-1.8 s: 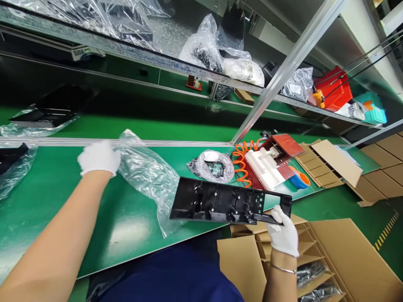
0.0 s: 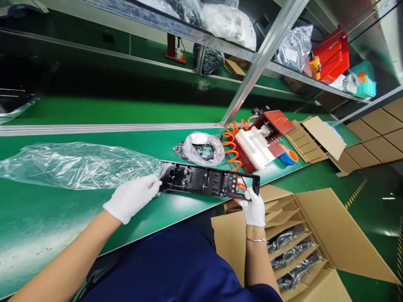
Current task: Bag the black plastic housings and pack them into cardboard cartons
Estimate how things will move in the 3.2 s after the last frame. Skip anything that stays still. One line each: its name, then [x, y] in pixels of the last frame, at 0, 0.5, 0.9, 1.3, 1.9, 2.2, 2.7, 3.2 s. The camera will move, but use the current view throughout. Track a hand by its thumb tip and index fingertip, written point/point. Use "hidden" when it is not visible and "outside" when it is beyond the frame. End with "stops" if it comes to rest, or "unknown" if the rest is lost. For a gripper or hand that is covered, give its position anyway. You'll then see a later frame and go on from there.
long black plastic housing: [210, 181] [199, 182] [184, 179] [170, 177] [144, 178] [149, 170] [148, 167] hidden
clear plastic sleeve bag: [79, 166] [92, 171] [99, 174] [111, 169] [113, 169] [115, 162] [139, 166] hidden
left hand: [159, 180]/[154, 189] [162, 179]/[156, 190] [175, 183]/[171, 190] [191, 193]/[186, 198] [185, 175]/[183, 179] [186, 187]/[184, 191] [189, 194]/[190, 197] unknown
right hand: [247, 187]/[248, 191] [240, 187]/[239, 188] [228, 187]/[227, 190] [214, 187]/[215, 191] [187, 197]/[191, 193] [190, 194]/[196, 194] [184, 189]/[178, 189] [203, 173]/[202, 178]

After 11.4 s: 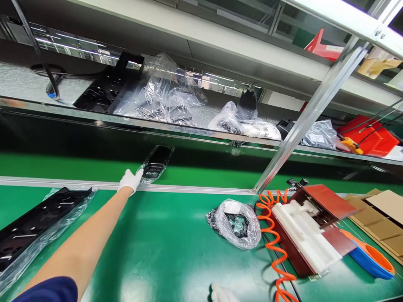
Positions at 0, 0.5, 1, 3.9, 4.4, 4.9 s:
long black plastic housing: [156, 162] [163, 170] [189, 221] hidden hidden [219, 301]
clear plastic sleeve bag: [151, 174] [164, 186] [175, 236] [178, 221] [183, 247] [176, 224]
left hand: [145, 170]/[134, 170] [165, 183]/[166, 189] unknown

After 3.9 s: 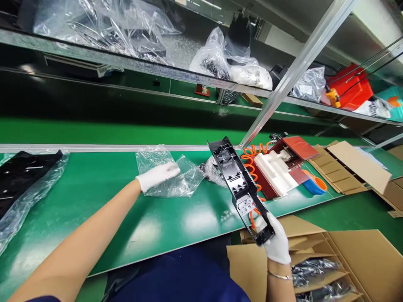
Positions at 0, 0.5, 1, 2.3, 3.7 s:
clear plastic sleeve bag: [169, 174] [176, 191] [166, 171] stops
left hand: [177, 172]/[176, 168] [185, 232]/[191, 222] [146, 190]/[157, 172] [146, 201]/[151, 182] [153, 197]/[157, 179]

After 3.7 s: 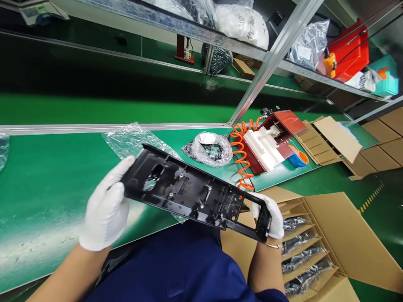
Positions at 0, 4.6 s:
long black plastic housing: [196, 195] [162, 178]
left hand: [122, 181]/[128, 159] [130, 149]/[156, 143]

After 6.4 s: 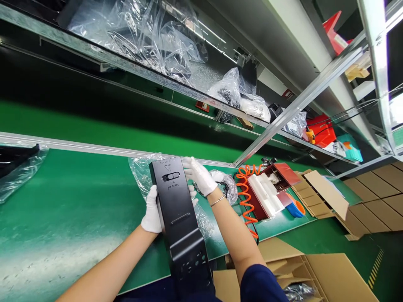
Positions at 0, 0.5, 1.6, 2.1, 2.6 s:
long black plastic housing: [180, 220] [180, 225] [178, 230] [179, 233] [180, 234]
small black plastic slider: [171, 176] [173, 181] [167, 186] [165, 188] [172, 188]
left hand: [156, 186]/[184, 181] [156, 191]/[189, 189] [150, 197]/[185, 193] [153, 198]/[183, 195] [154, 200]/[187, 192]
right hand: [186, 159]/[180, 161] [174, 155]/[180, 163] unknown

